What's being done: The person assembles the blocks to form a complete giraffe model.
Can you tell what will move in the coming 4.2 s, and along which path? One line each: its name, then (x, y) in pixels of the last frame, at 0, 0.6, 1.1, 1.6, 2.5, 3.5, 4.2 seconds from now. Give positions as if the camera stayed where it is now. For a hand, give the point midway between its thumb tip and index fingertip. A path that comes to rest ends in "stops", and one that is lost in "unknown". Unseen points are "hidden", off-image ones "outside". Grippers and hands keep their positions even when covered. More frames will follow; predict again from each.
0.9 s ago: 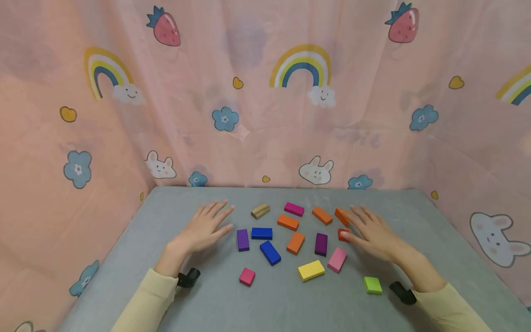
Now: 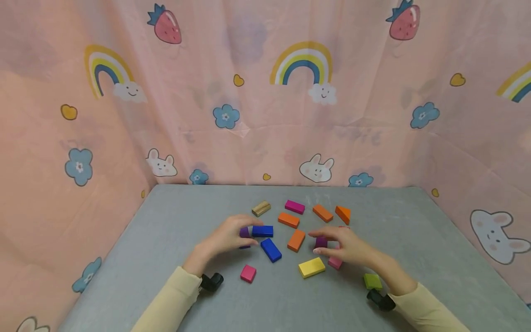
blue rectangular block: (271, 250) (271, 250) (272, 251) (272, 250) (271, 251) (278, 263) (276, 270)
left hand: (269, 234) (277, 242) (279, 245) (279, 244) (278, 246) (282, 262) (281, 269)
right hand: (319, 242) (317, 260) (317, 264) stops

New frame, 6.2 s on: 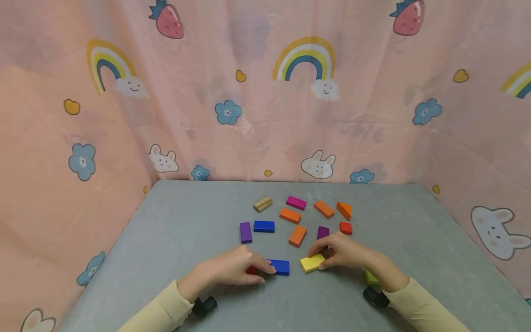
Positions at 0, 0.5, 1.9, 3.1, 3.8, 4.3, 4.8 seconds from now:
yellow rectangular block: (313, 263) (313, 263) (278, 252) (277, 254) (282, 255) stops
left hand: (277, 277) (277, 276) (277, 276) (277, 275) (282, 263) stops
right hand: (320, 261) (320, 261) (286, 251) (284, 253) (323, 237) (346, 239) (347, 244)

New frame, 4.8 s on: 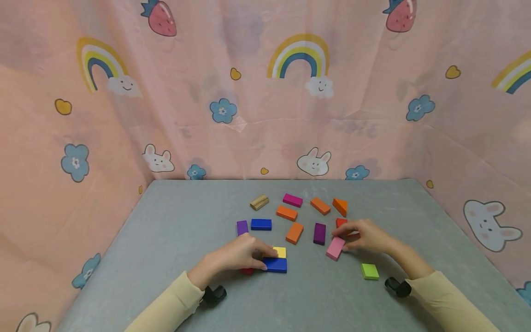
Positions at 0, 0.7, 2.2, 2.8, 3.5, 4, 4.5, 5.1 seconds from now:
light pink rectangular block: (335, 248) (336, 248) (318, 255) (305, 264) (300, 265) stops
right hand: (344, 240) (344, 241) (332, 254) (320, 263) (314, 265) stops

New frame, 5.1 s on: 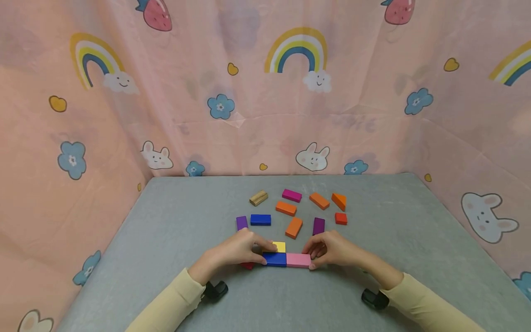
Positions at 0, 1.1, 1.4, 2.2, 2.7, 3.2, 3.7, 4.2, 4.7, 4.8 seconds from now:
orange rectangular block: (294, 227) (294, 227) (294, 227) (293, 226) (294, 227) (299, 231) (300, 241) (298, 246) stops
right hand: (312, 259) (306, 220) (304, 221) (303, 222) (306, 224) (312, 229) (314, 241) (312, 244) stops

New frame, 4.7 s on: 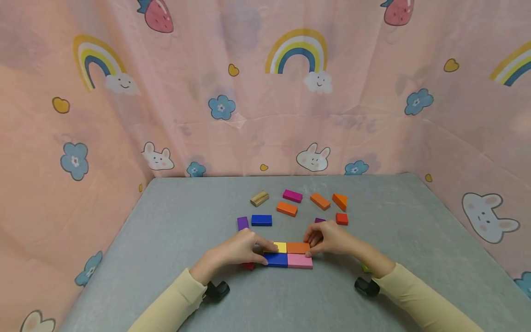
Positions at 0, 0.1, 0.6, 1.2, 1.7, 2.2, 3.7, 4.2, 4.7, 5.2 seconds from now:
dark purple rectangular block: (320, 220) (320, 220) (320, 220) (320, 220) (320, 220) (320, 220) (320, 230) (324, 235) (324, 252) (320, 271)
right hand: (312, 247) (312, 247) (312, 247) (312, 246) (326, 224) (329, 223) (326, 228) (328, 232) (327, 248) (320, 265)

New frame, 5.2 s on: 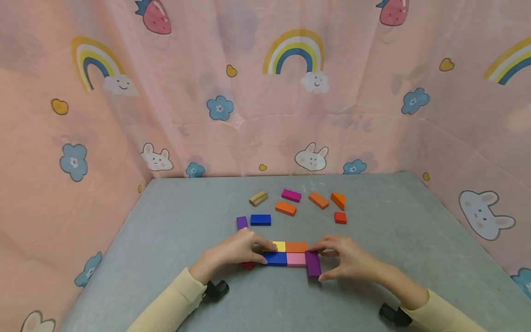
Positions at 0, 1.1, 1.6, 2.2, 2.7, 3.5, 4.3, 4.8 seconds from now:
dark purple rectangular block: (313, 264) (311, 279) (312, 280) (313, 280) (311, 280) stops
right hand: (319, 263) (317, 277) (319, 279) stops

